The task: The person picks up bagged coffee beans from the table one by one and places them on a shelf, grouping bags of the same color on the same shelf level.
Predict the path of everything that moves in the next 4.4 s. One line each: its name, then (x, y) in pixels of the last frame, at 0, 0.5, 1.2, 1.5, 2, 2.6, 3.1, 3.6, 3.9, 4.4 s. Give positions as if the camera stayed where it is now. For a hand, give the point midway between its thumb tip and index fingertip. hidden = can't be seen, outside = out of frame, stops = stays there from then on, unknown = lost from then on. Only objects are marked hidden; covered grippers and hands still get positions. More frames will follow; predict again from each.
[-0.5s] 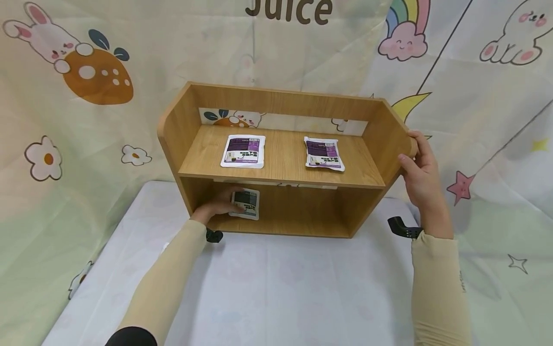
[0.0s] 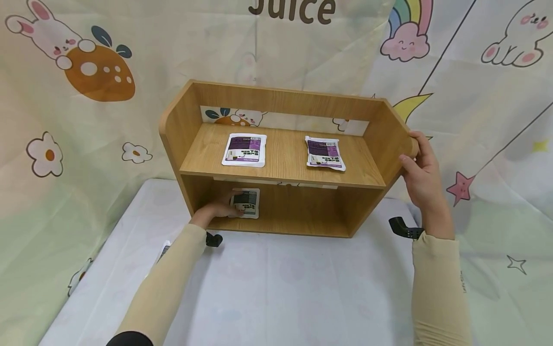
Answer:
gray and white coffee bag: (164, 252) (164, 252) (164, 252) (164, 252) (164, 252) (170, 264) (171, 263) (174, 264) (175, 264) (195, 251)
left hand: (245, 203) (244, 205) (237, 229) (226, 238) (196, 250) (164, 258) (172, 259) (178, 261) (179, 261) (198, 248)

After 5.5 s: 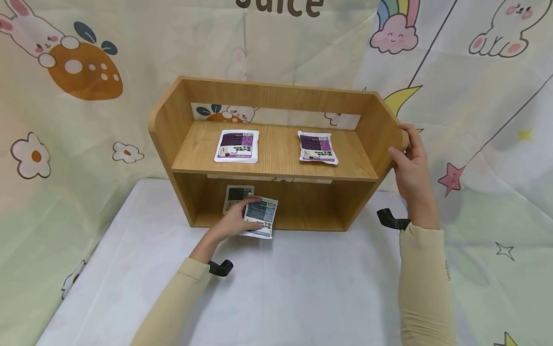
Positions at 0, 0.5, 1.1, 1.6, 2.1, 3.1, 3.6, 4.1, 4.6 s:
gray and white coffee bag: (259, 217) (277, 206) (284, 201) (289, 200) (296, 200) (307, 205) stops
left hand: (264, 214) (281, 202) (288, 196) (293, 196) (299, 197) (310, 201) (309, 203) (306, 201) (298, 218)

